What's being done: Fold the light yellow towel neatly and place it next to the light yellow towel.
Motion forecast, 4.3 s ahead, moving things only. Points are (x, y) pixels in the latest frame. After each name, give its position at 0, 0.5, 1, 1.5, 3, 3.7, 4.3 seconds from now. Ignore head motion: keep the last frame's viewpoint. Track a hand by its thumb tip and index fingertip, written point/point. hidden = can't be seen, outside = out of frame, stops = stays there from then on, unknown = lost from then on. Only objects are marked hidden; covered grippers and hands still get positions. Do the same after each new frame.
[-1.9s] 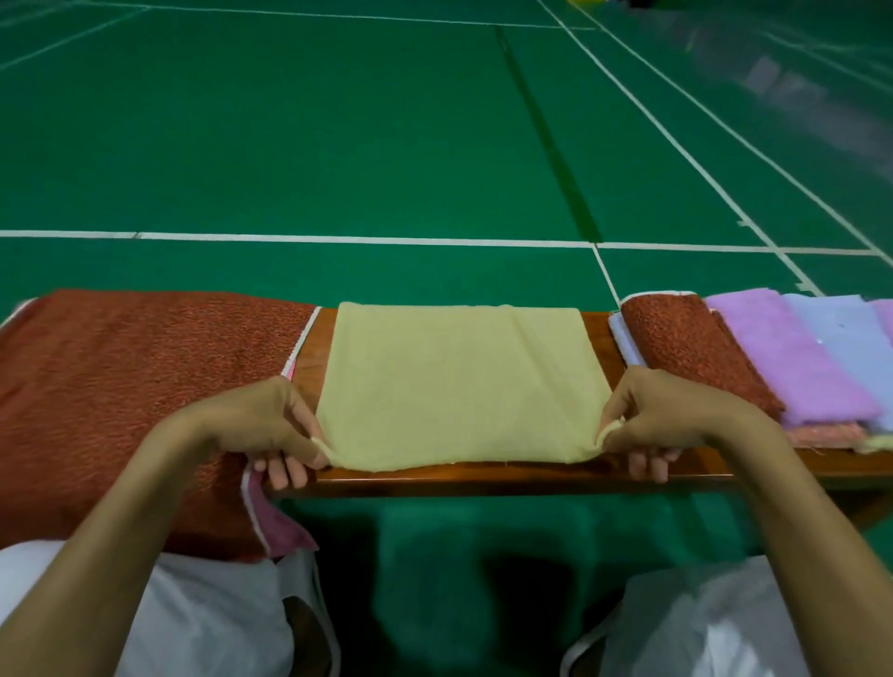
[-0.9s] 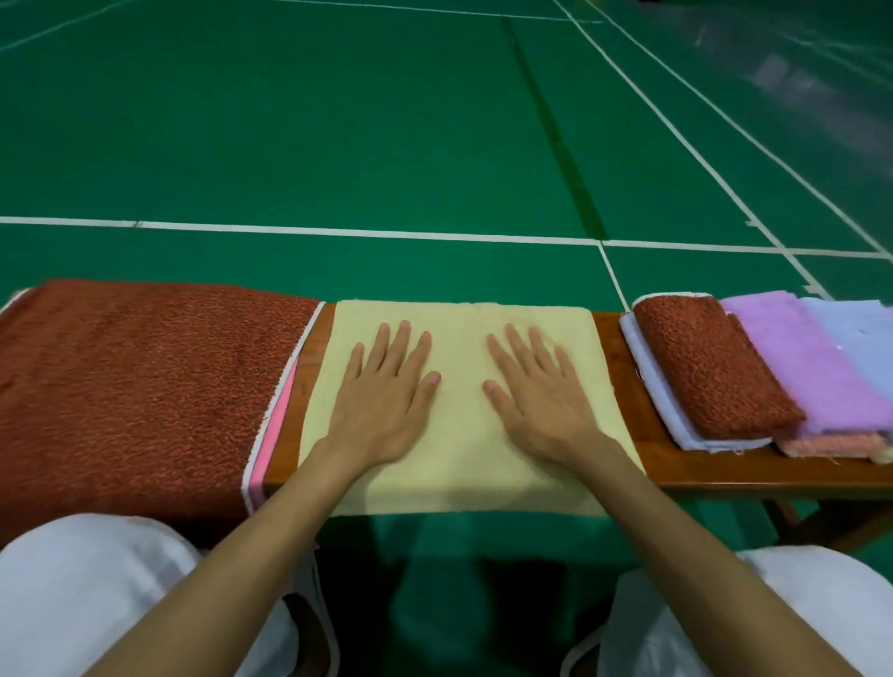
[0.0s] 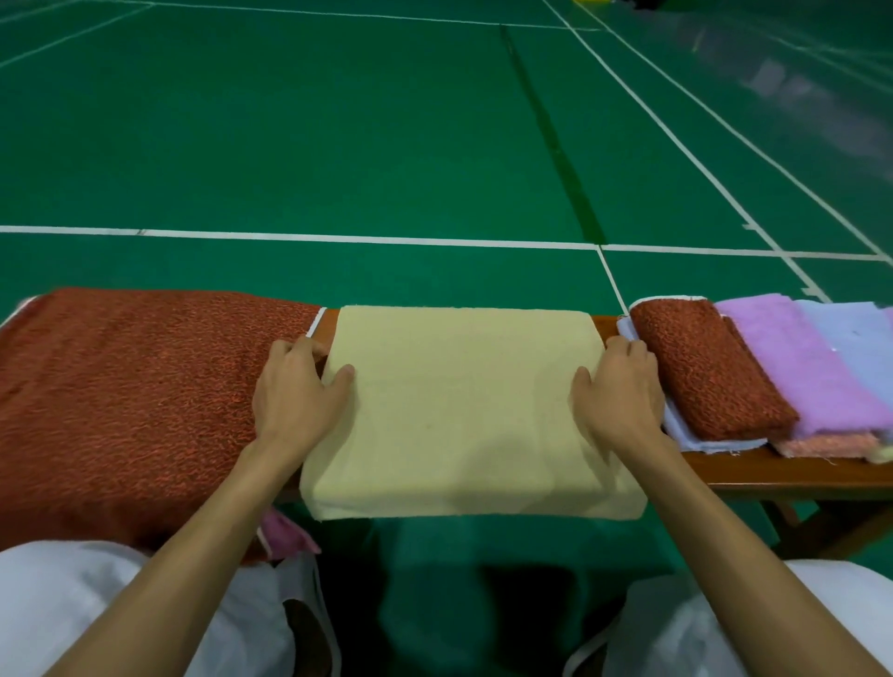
light yellow towel: (470, 410) (473, 408) (469, 423) (476, 372) (470, 401) (477, 406) (477, 402)
left hand: (347, 367)/(323, 356) (357, 359)/(352, 366) (321, 385)/(334, 360) (328, 294)/(324, 299) (433, 351)/(415, 294) (416, 376)/(392, 326) (450, 382)/(430, 326)
right hand: (587, 365)/(610, 355) (600, 354)/(606, 361) (604, 373)/(602, 351) (632, 295)/(628, 294) (492, 385)/(507, 330) (553, 370)/(569, 330) (567, 362)/(611, 339)

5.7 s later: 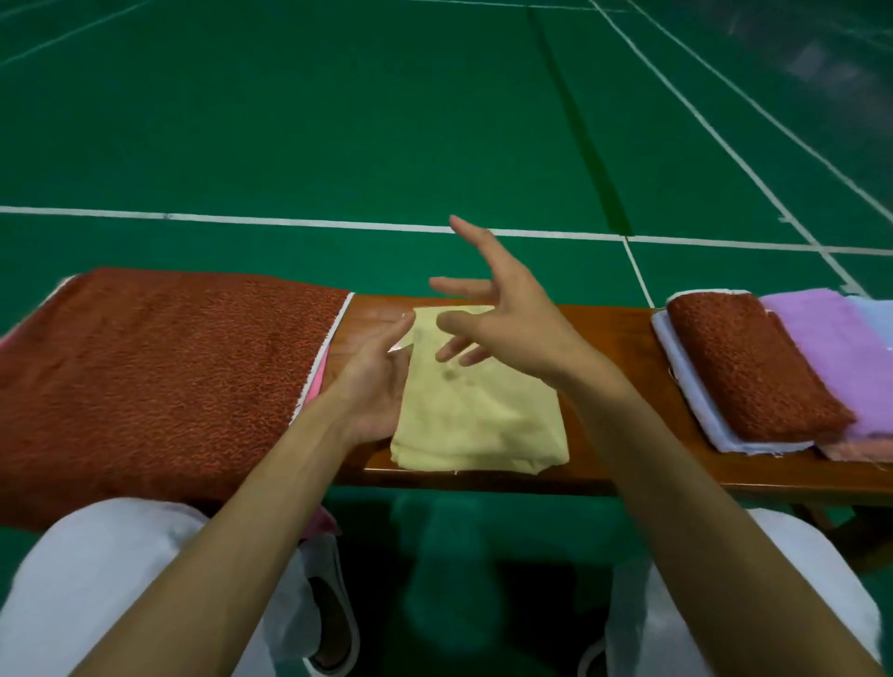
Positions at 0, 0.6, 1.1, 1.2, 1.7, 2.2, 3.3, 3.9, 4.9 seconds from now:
light yellow towel: (477, 398) (473, 390) (478, 393) (475, 390) (483, 383) (476, 388) (482, 387) (494, 380) (490, 381)
left hand: (423, 320)/(462, 345) (426, 378)/(431, 333) (462, 362)/(456, 308) (477, 383)/(471, 327) (465, 380)/(454, 327) (452, 436)/(442, 367) (419, 364)/(419, 388) (493, 422)/(489, 361) (427, 359)/(410, 348)
right hand: (449, 320)/(455, 221) (512, 359)/(534, 360) (487, 361)/(495, 304) (471, 381)/(477, 322) (504, 365)/(510, 318) (516, 422)/(523, 345) (551, 370)/(555, 394) (515, 414)/(526, 350) (563, 359)/(572, 314)

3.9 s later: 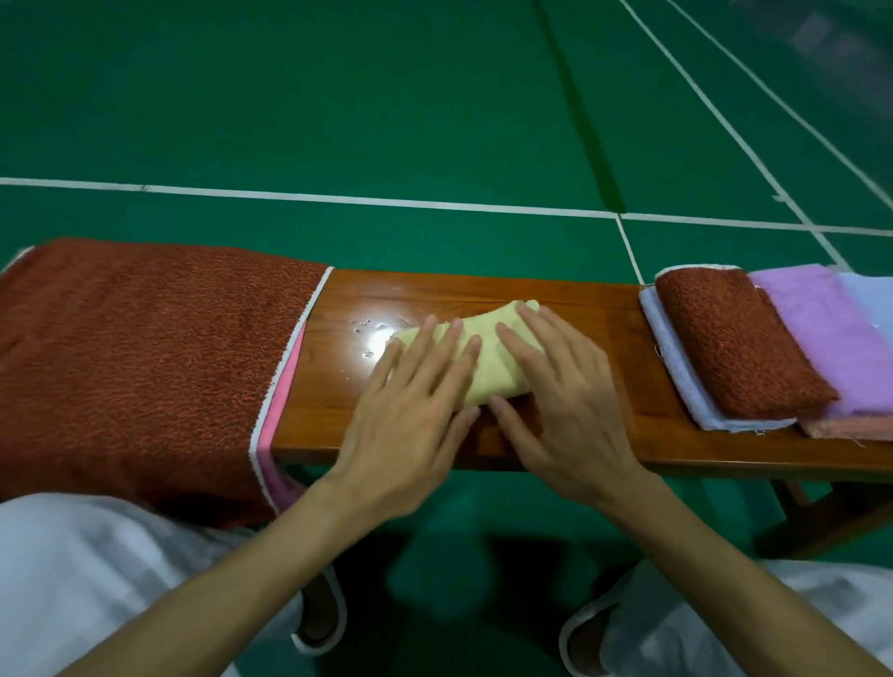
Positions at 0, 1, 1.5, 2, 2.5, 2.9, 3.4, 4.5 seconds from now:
light yellow towel: (474, 357) (471, 358) (477, 356) (508, 339) (677, 304) outside outside outside
left hand: (472, 401)/(469, 337) (405, 336)/(388, 325) (435, 334)/(404, 359) (439, 309)/(423, 295) (554, 255)/(579, 253) (779, 254)/(798, 233) outside outside
right hand: (495, 392)/(507, 326) (546, 336)/(557, 289) (524, 330)/(552, 361) (567, 327)/(573, 271) (703, 301)/(689, 253) outside outside outside

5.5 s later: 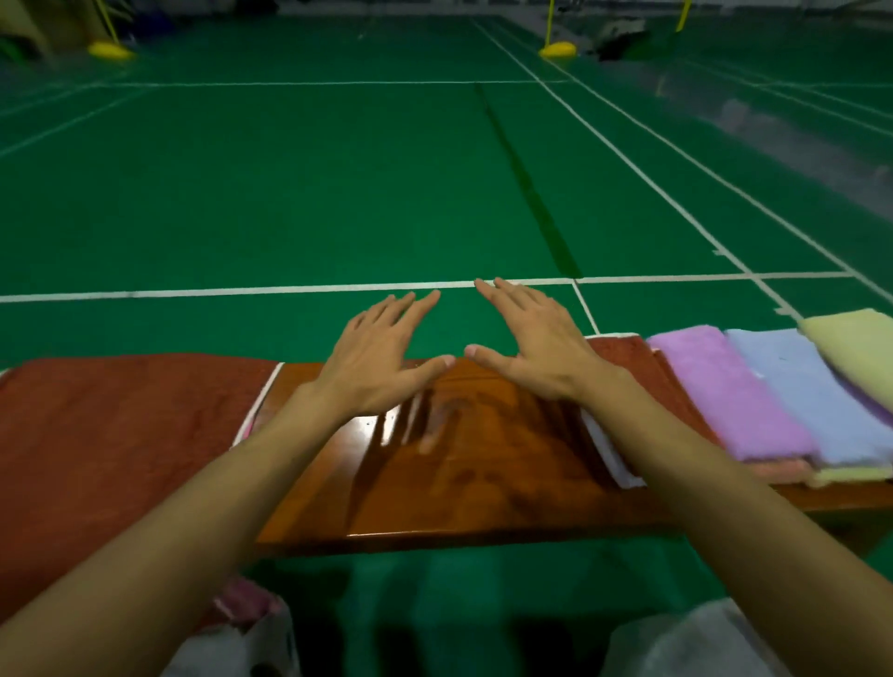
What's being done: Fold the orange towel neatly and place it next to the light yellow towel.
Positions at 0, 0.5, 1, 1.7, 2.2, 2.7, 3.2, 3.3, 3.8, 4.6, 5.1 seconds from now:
orange towel with leaf-patterned border: (112, 454) (112, 454) (112, 454) (100, 493) (162, 483) (394, 468) (424, 462) (421, 465) (420, 460) (431, 458) (417, 465)
left hand: (450, 356)/(434, 288) (215, 411)/(203, 343) (57, 439)/(60, 410) outside outside (267, 416)/(268, 422) (340, 430)/(315, 406) (349, 428)/(328, 379) (356, 435)/(338, 379) (313, 422)/(297, 433) (278, 433)/(286, 404)
right hand: (467, 345)/(480, 281) (270, 414)/(288, 344) (197, 444)/(227, 410) (210, 444)/(212, 442) (333, 369)/(333, 372) (518, 361)/(521, 363) (487, 395)/(513, 386) (456, 410)/(482, 376) (454, 419)/(483, 370) (533, 401)/(543, 403) (526, 417)/(523, 384)

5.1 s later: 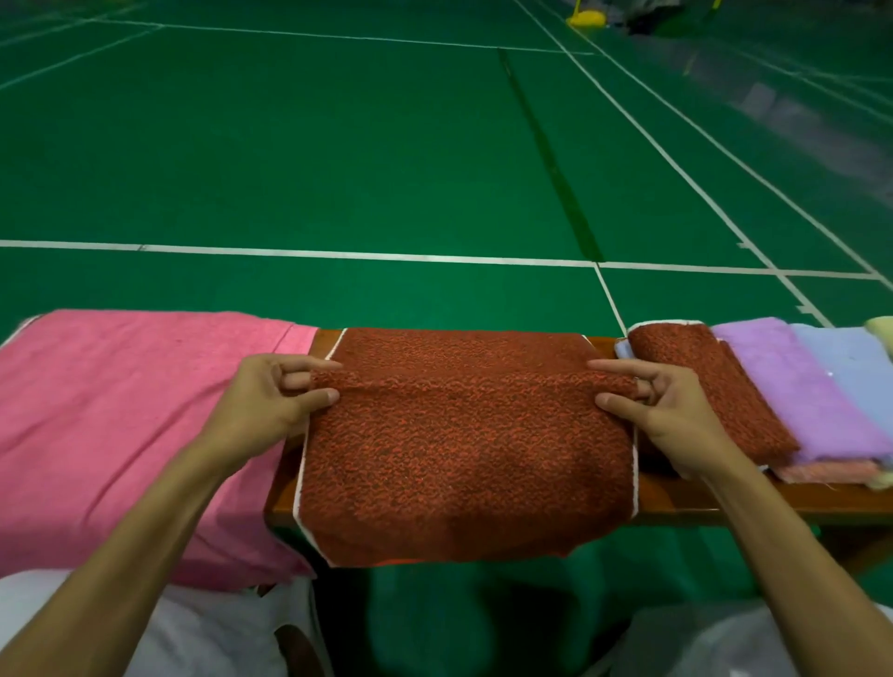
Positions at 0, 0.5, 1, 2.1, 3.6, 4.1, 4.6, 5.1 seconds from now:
orange towel with leaf-patterned border: (469, 441) (473, 441) (471, 318) (459, 428) (467, 435) stops
left hand: (334, 401)/(342, 371) (325, 378)/(323, 383) (335, 250)/(331, 238) (303, 522)/(301, 506) (407, 398)/(386, 348) (409, 407)/(387, 354) (355, 399)/(315, 383) (344, 393)/(333, 400)
right hand: (593, 400)/(589, 366) (622, 355)/(609, 356) (628, 256)/(626, 244) (610, 489)/(607, 482) (541, 398)/(555, 354) (539, 405)/(557, 362) (581, 396)/(606, 386) (572, 386)/(591, 399)

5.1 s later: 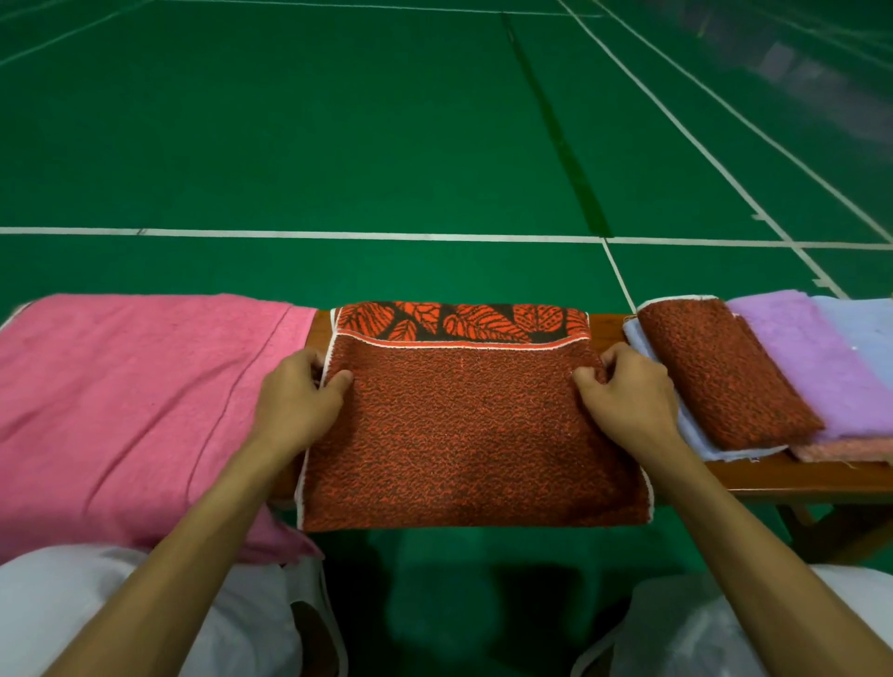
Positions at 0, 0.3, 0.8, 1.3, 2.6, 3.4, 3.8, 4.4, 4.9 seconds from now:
orange towel with leaf-patterned border: (470, 415) (473, 415) (478, 420) (484, 395) (470, 394) (463, 398) (479, 398) (523, 398) (549, 407)
left hand: (345, 376)/(334, 384) (347, 382)/(339, 342) (327, 384)/(342, 352) (326, 334)/(324, 338) (465, 392)/(449, 340) (370, 384)/(343, 338) (393, 360)/(374, 334) (478, 404)/(479, 395) (425, 348)/(450, 356)
right hand: (581, 366)/(600, 379) (590, 386)/(599, 354) (617, 380)/(608, 346) (642, 330)/(640, 330) (462, 399)/(459, 345) (536, 387)/(558, 332) (582, 358)/(615, 343) (610, 348)/(606, 343) (644, 329)/(676, 276)

